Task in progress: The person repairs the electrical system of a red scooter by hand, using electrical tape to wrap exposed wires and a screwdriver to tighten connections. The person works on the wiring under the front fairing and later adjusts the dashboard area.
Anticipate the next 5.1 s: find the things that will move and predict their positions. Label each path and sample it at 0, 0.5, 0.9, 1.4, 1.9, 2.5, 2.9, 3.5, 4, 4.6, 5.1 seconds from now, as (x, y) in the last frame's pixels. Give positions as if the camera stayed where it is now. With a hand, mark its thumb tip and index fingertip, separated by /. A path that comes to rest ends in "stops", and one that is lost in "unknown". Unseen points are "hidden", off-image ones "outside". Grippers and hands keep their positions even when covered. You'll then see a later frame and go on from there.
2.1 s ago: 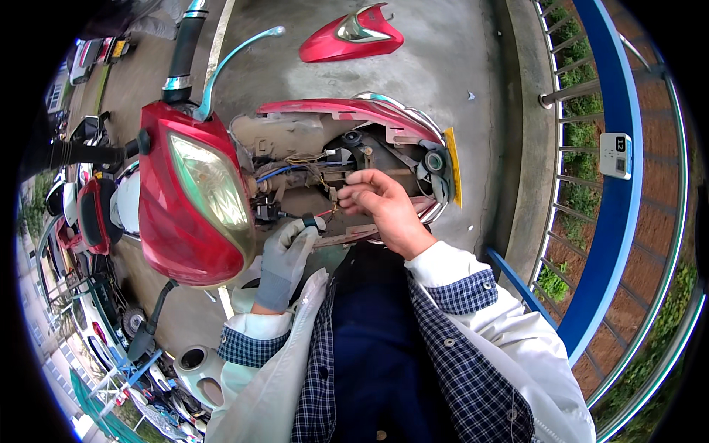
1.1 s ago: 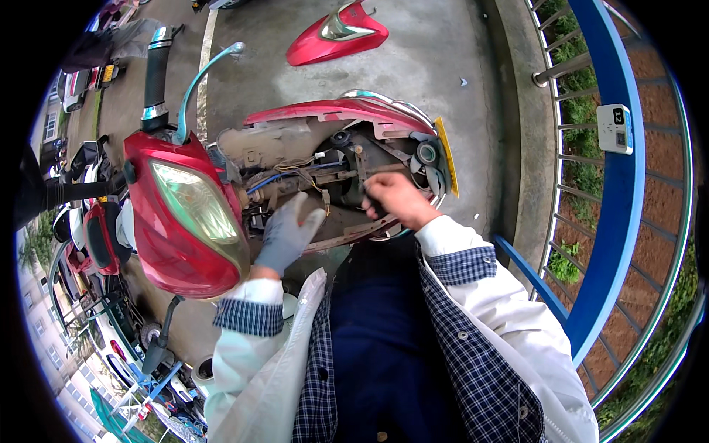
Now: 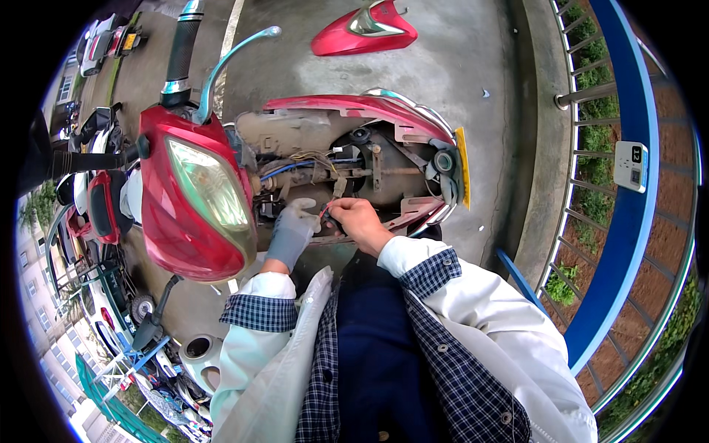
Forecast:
small black electrical tape roll: (329, 221) (329, 223) (331, 218) (331, 221) (331, 217) (331, 212) (319, 198) (322, 215) (331, 213) hidden hidden
red wire: (325, 209) (325, 207) (326, 204) (326, 208) (336, 208) (336, 208) (327, 208) (333, 211) (339, 207) hidden hidden
left hand: (316, 218)/(313, 203) (320, 214)/(318, 203) (319, 209)/(320, 202) (320, 211)/(320, 204) (327, 217)/(330, 211) (326, 217)/(328, 214) (317, 203)/(320, 199) (328, 220)/(316, 190) (327, 214)/(321, 184) (331, 207)/(316, 182) (336, 196)/(327, 180)
right hand: (330, 209)/(324, 212) (327, 208)/(322, 208) (331, 203)/(324, 203) (329, 210)/(322, 212) (337, 214)/(334, 220) (338, 206)/(335, 218) (324, 202)/(326, 211) (337, 199)/(338, 208) (338, 218)/(336, 221) (341, 202)/(342, 217) (337, 195)/(339, 202)

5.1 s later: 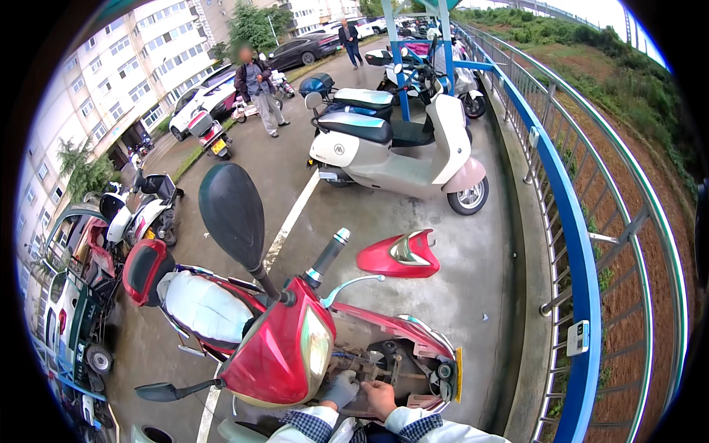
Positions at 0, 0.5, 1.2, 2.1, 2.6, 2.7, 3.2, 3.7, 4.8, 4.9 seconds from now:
left hand: (359, 383)/(355, 371) (341, 383)/(334, 360) (359, 396)/(363, 378) (346, 379)/(331, 355) (340, 381)/(331, 356) (342, 381)/(334, 354) (348, 392)/(354, 371) (354, 388)/(352, 370) (343, 380)/(329, 349) (339, 383)/(330, 354)
right hand: (362, 382)/(362, 387) (352, 393)/(351, 379) (365, 390)/(363, 394) (359, 390)/(354, 378) (356, 391)/(353, 380) (356, 391)/(352, 380) (354, 400)/(355, 402) (364, 388)/(359, 393) (360, 385)/(354, 381) (362, 386)/(356, 382)

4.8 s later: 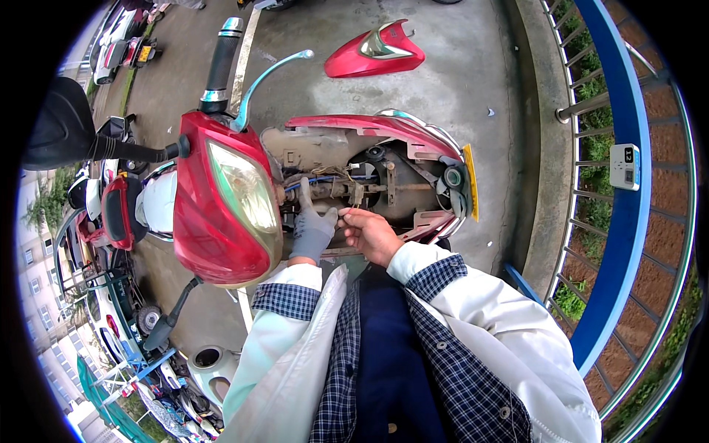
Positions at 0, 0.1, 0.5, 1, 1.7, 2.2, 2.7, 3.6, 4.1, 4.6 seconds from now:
small black electrical tape roll: hidden hidden (332, 226) (338, 224) (346, 221) (351, 225) hidden hidden hidden hidden
red wire: (341, 216) (340, 222) (345, 219) (348, 222) (352, 219) (358, 218) (350, 225) (351, 224) (347, 223) (343, 221)
left hand: (328, 213)/(300, 180) (325, 219)/(304, 186) (332, 229)/(323, 200) (338, 225)/(341, 206) (345, 226)/(343, 217) (344, 229)/(339, 210) (345, 230)/(341, 210) (342, 232)/(334, 202) (339, 231)/(337, 204) (339, 225)/(330, 201)
right hand: (349, 216)/(341, 212) (351, 217)/(343, 213) (344, 226)/(343, 226) (347, 230)/(346, 234) (357, 215)/(353, 221) (365, 214)/(371, 218) (352, 234)/(357, 229) (361, 211)/(359, 202) (349, 221)/(353, 215) (356, 223)/(351, 214)

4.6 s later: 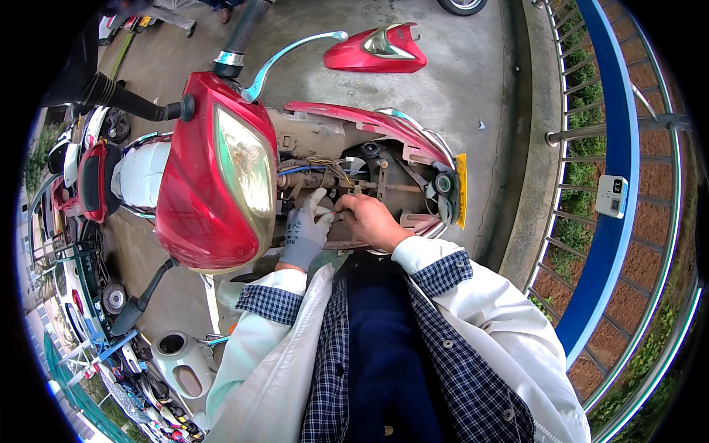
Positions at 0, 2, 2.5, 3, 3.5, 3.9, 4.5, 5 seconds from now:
large tape roll with green core: (444, 184) (444, 184) (444, 184) (444, 184) (444, 184) (446, 180) (359, 218) (360, 221)
grey work glove: (445, 208) (445, 208) (445, 208) (445, 208) (445, 208) (413, 208) (349, 207) (382, 207)
red wire: (336, 213) (339, 212) (344, 213) (353, 209) (339, 211) (327, 212) stops
left hand: (329, 216)/(322, 191) (329, 216)/(328, 198) (331, 220)/(331, 204) (328, 215)/(325, 198) (323, 216)/(321, 199) (330, 223)/(322, 205) (352, 228)/(349, 217) (333, 219)/(349, 200)
right hand: (347, 217)/(342, 207) (355, 214)/(348, 208) (354, 220)/(350, 214) (353, 215)/(347, 208) (347, 218)/(342, 209) (421, 198)/(425, 188) (374, 240)/(370, 229) (389, 212)/(392, 195)

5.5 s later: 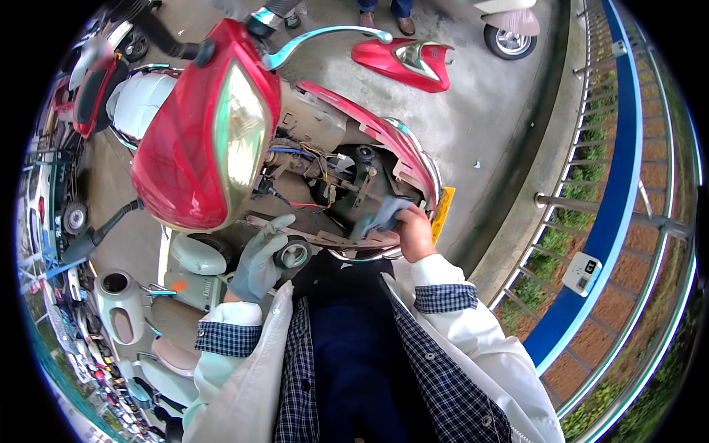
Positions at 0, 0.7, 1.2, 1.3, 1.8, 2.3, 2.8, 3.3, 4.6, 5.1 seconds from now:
large tape roll with green core: (292, 255) (328, 263) (357, 270) (342, 272) (337, 272) (332, 272) hidden hidden (264, 298) (297, 273)
grey work glove: (383, 216) (347, 290) (320, 279) (306, 273) (306, 262) (289, 281) (276, 200) (455, 168) hidden hidden
black-handled scissors: hidden hidden hidden hidden hidden hidden hidden hidden (393, 194) (390, 220)
left hand: (283, 234)/(293, 219) (342, 299)/(340, 252) (344, 264)/(347, 235) (336, 258)/(343, 237) (335, 265)/(343, 250) (330, 257)/(335, 239) (311, 282)/(297, 283) (363, 277)/(344, 273) (255, 287)/(253, 266) (293, 276)/(291, 256)
right hand: (397, 215)/(389, 204) (390, 274)/(376, 261) (348, 266)/(344, 257) (339, 263)/(341, 254) (345, 258)/(343, 253) (312, 286)/(296, 279) (302, 203)/(289, 179) (407, 74)/(403, 44) (394, 212)/(407, 201) (393, 214)/(380, 220)

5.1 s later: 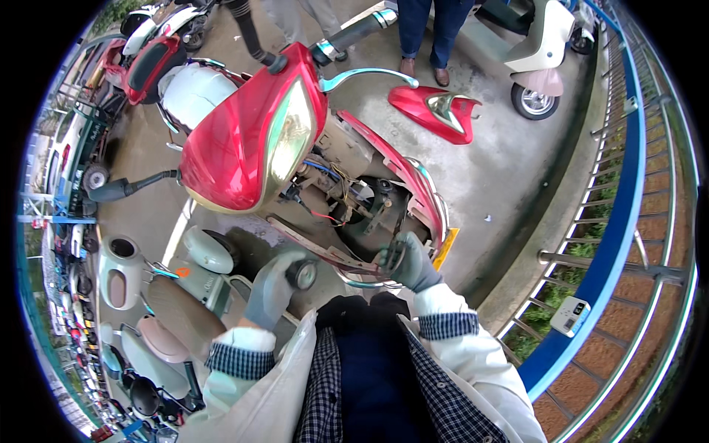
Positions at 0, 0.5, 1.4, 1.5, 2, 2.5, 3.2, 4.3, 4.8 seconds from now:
large tape roll with green core: (302, 274) (434, 240) hidden hidden hidden hidden hidden hidden hidden
black-handled scissors: (393, 249) (474, 232) (475, 134) (467, 132) (422, 126) (379, 95) (358, 120) hidden hidden
red scooter handlebar with headlight: (255, 138) (255, 138) (260, 142) (258, 142) (244, 185) (247, 216) hidden (239, 196) (245, 211)
left hand: (298, 276)/(300, 257) (415, 253)/(439, 228) (267, 92)/(248, 85) (262, 93)/(246, 88) (219, 159)/(208, 152) (204, 190)/(193, 207) unknown
right hand: (397, 241)/(384, 245) (442, 230)/(429, 224) (461, 137)/(466, 142) (455, 137)/(458, 139) (429, 131)/(431, 127) (384, 100)/(388, 93) (291, 134)/(290, 130) (273, 172)/(273, 187) (276, 187)/(279, 192)

